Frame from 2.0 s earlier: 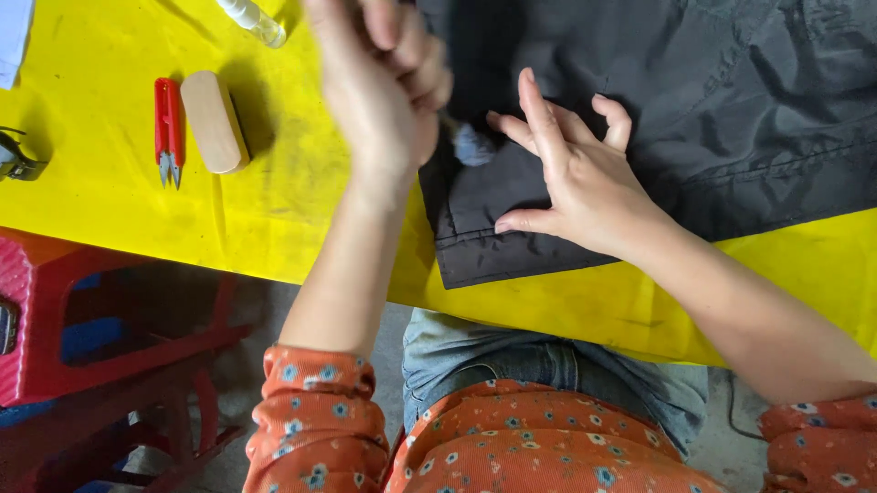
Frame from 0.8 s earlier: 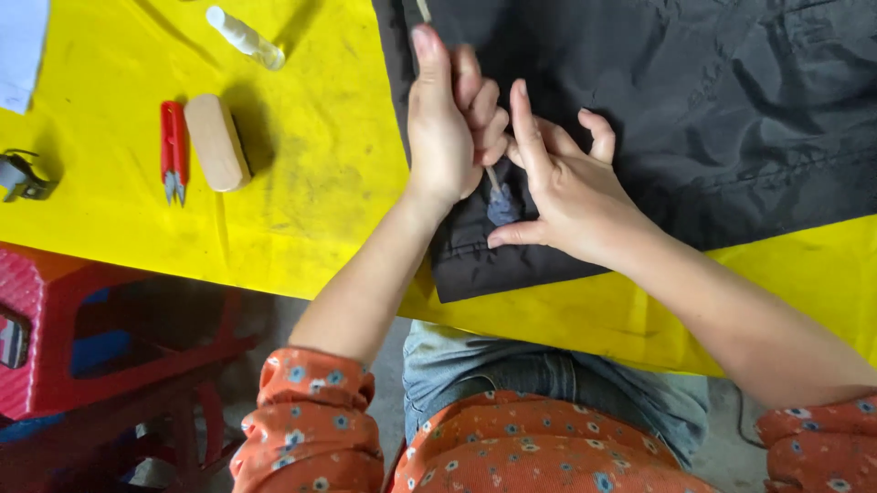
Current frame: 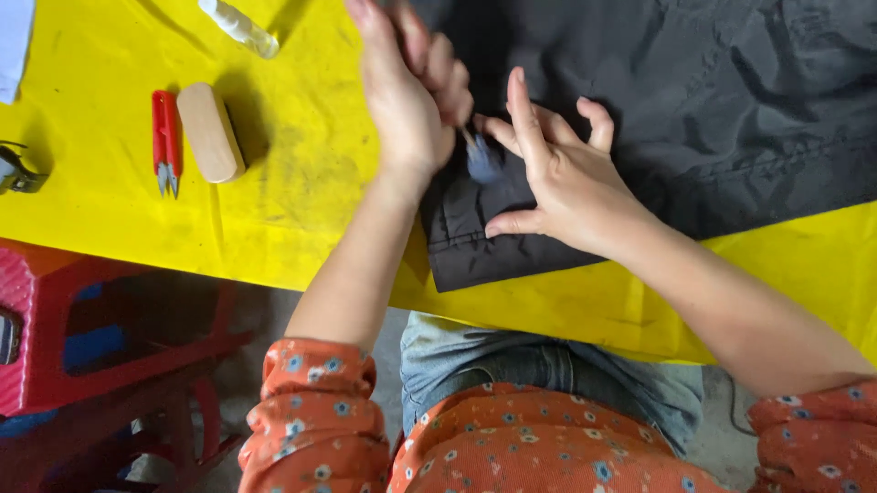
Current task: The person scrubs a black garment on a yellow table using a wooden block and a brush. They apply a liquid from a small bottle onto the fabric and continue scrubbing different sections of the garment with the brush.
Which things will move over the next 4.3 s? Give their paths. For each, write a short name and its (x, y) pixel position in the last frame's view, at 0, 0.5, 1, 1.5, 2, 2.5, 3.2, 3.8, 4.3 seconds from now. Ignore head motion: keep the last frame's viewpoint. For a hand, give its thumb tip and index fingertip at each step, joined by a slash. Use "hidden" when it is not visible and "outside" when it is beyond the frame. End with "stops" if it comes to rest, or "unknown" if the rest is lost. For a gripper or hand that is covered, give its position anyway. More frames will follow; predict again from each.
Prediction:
wooden stick with blue cloth tip: (438, 93) (427, 86) (353, 101) (410, 109) (429, 121) (405, 100) (434, 115) (441, 109) (432, 111)
left hand: (353, 4)/(411, 68) outside/(390, 51) (250, 58)/(326, 71) (340, 23)/(393, 77) (375, 34)/(421, 89) (344, 1)/(388, 55) (391, 25)/(434, 86) (399, 10)/(445, 79) (385, 12)/(428, 72)
right hand: (488, 238)/(518, 83) (489, 239)/(514, 88) (492, 242)/(511, 90) (468, 232)/(489, 99) (468, 244)/(487, 104) (470, 243)/(491, 104) (472, 247)/(492, 104) stops

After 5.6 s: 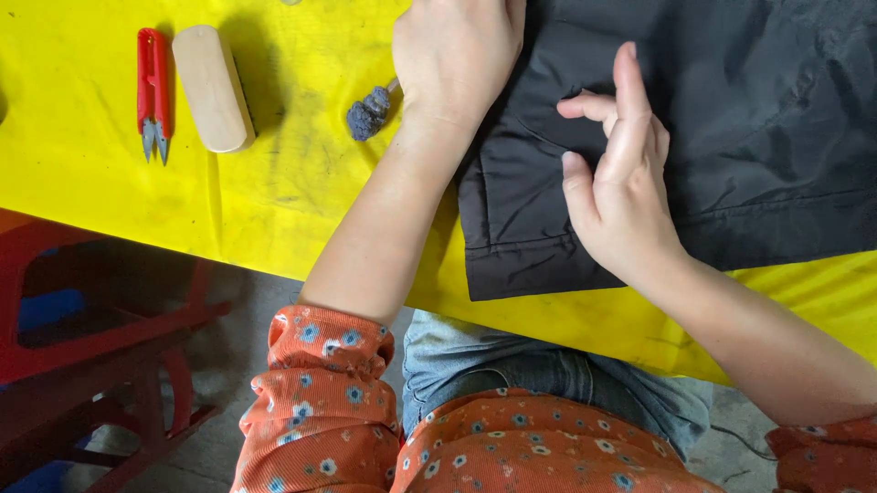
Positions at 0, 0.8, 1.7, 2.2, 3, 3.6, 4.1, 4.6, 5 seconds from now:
wooden stick with blue cloth tip: (432, 58) (434, 45) (430, 29) (443, 10) (635, 294) (625, 228) (646, 227) (591, 196) (492, 130)
black jacket: (699, 103) (699, 103) (699, 103) (722, 88) (750, 39) (757, 30) (751, 45) (755, 42) (754, 92)
left hand: outside/(487, 16) outside/(489, 4) outside outside (623, 339)/(627, 292) (622, 260)/(649, 236) (635, 284)/(656, 258) (597, 249)/(592, 234) (496, 165)/(494, 163)
right hand: (572, 151)/(627, 62) (542, 374)/(492, 302) (794, 232)/(745, 173) outside outside outside outside outside outside

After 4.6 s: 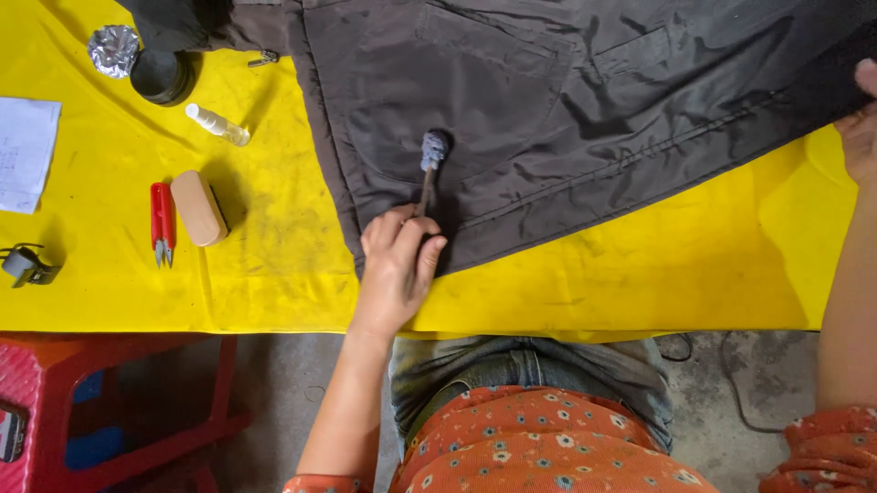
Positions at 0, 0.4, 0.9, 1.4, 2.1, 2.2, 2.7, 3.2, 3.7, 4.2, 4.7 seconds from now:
wooden stick with blue cloth tip: (423, 205) (345, 184) (506, 307) (467, 317) (457, 345) (429, 353) (390, 357) (392, 357) (464, 365) (411, 358) (361, 343)
black jacket: (562, 89) (557, 119) (540, 137) (544, 134) stops
left hand: (440, 239)/(438, 231) (352, 201)/(357, 203) (517, 346)/(517, 318) (469, 340)/(478, 324) (456, 358)/(471, 338) (437, 362)/(447, 338) (400, 363)/(407, 338) (406, 357)/(416, 336) (480, 374)/(489, 354) (428, 369)/(438, 341) (380, 352)/(391, 329)
right hand: (856, 68)/(855, 41) (782, 183)/(840, 128) (744, 240)/(784, 203) (764, 240)/(791, 212) (762, 237)/(772, 228) (756, 236)/(766, 228) (616, 246)/(608, 256) (485, 271)/(462, 224) (505, 273)/(466, 221) (495, 277)/(468, 221) (492, 273)/(468, 220)

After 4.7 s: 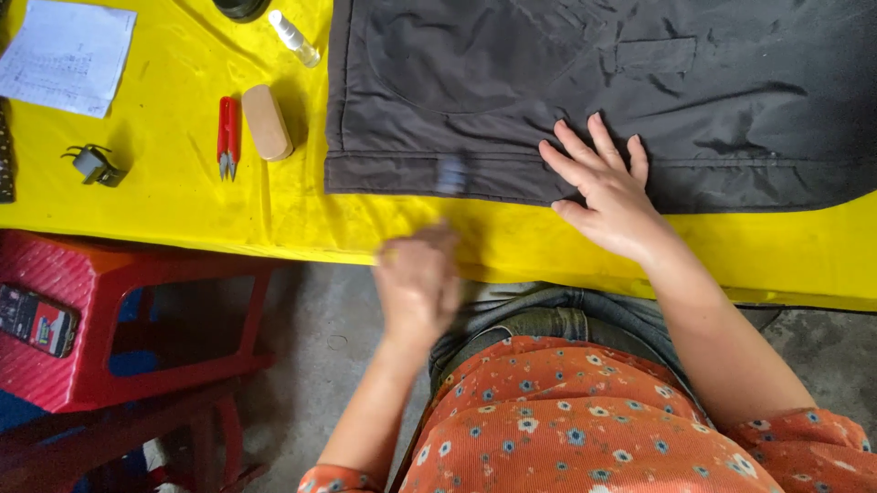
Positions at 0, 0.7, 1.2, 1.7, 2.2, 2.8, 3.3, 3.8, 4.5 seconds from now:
wooden stick with blue cloth tip: (441, 236) (525, 250) (503, 242) (447, 232) (414, 237) (437, 33) stops
small clear spray bottle: (295, 38) (295, 38) (295, 38) (295, 38) (295, 38) (295, 38) (295, 38) (382, 100) (474, 195)
left hand: (448, 258)/(460, 237) (533, 275)/(543, 255) (500, 273)/(519, 246) (450, 272)/(463, 235) (420, 256)/(430, 237) (428, 97)/(455, 35) (313, 36)/(223, 14) (395, 116)/(372, 60) (472, 217)/(489, 152)
right hand: (558, 203)/(541, 148) (561, 204)/(542, 145) (559, 206)/(544, 147) (561, 203)/(546, 146) (559, 204)/(546, 148) (564, 197)/(547, 171) (563, 195)/(547, 173) (565, 200)/(550, 174) (655, 160)/(637, 168)

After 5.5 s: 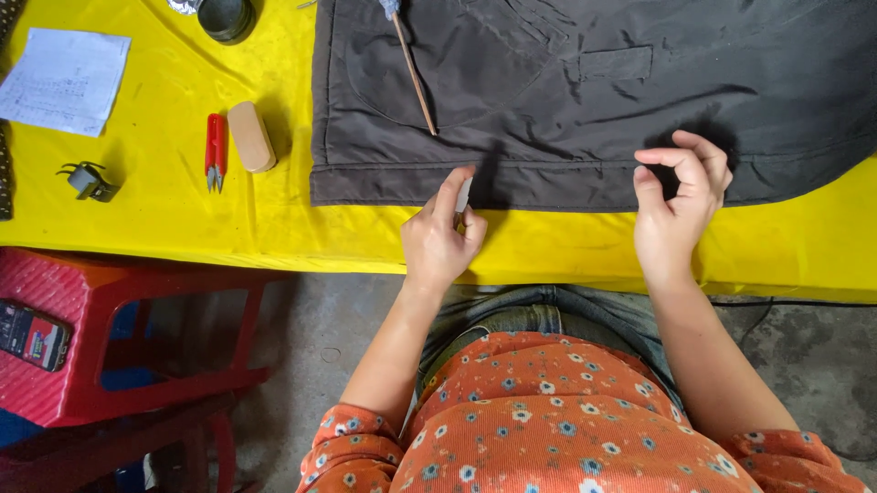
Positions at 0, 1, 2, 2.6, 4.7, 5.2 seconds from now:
wooden stick with blue cloth tip: (408, 58) (408, 58) (408, 58) (408, 58) (554, 248) (531, 233)
small clear spray bottle: (459, 203) (452, 184) (536, 165) (260, 40) (273, 46) (273, 46)
left hand: (463, 215)/(469, 174) (456, 197)/(455, 155) (537, 184)/(543, 127) (278, 43)/(258, 31) (511, 218)/(551, 212) (538, 227)/(540, 215)
right hand: (643, 171)/(642, 159) (643, 170)/(640, 159) (658, 155)/(648, 153) (644, 157)/(640, 156) (633, 176)/(613, 163) (634, 177)/(615, 164)

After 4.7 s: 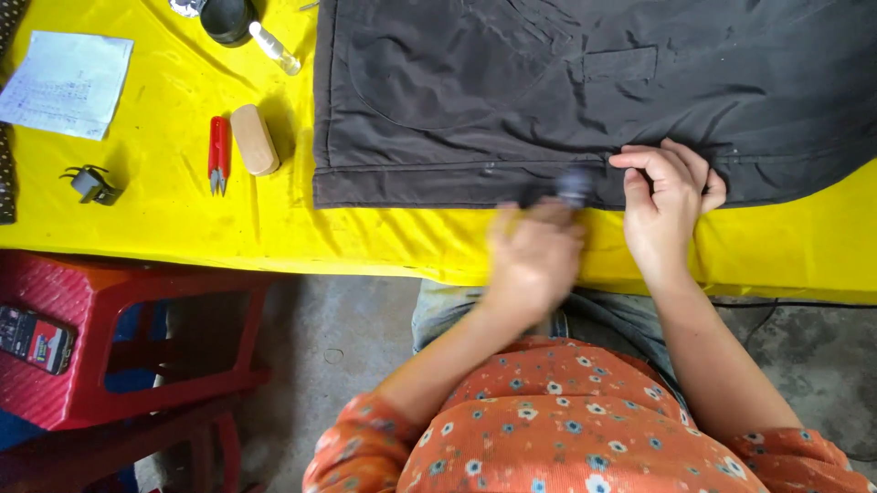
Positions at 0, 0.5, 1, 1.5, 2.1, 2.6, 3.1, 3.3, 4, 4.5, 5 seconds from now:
wooden stick with blue cloth tip: (555, 249) (533, 235) (478, 250) (550, 237) (502, 255) (459, 255) (476, 261) (564, 257) (578, 248) (393, 254) (329, 257)
left hand: (512, 219)/(552, 213) (539, 229)/(541, 217) (486, 244)/(494, 234) (566, 231)/(566, 218) (508, 249)/(514, 232) (467, 246)/(466, 257) (492, 258)/(492, 220) (587, 247)/(596, 218) (589, 242)/(601, 214) (405, 250)/(406, 221) (331, 238)/(343, 217)

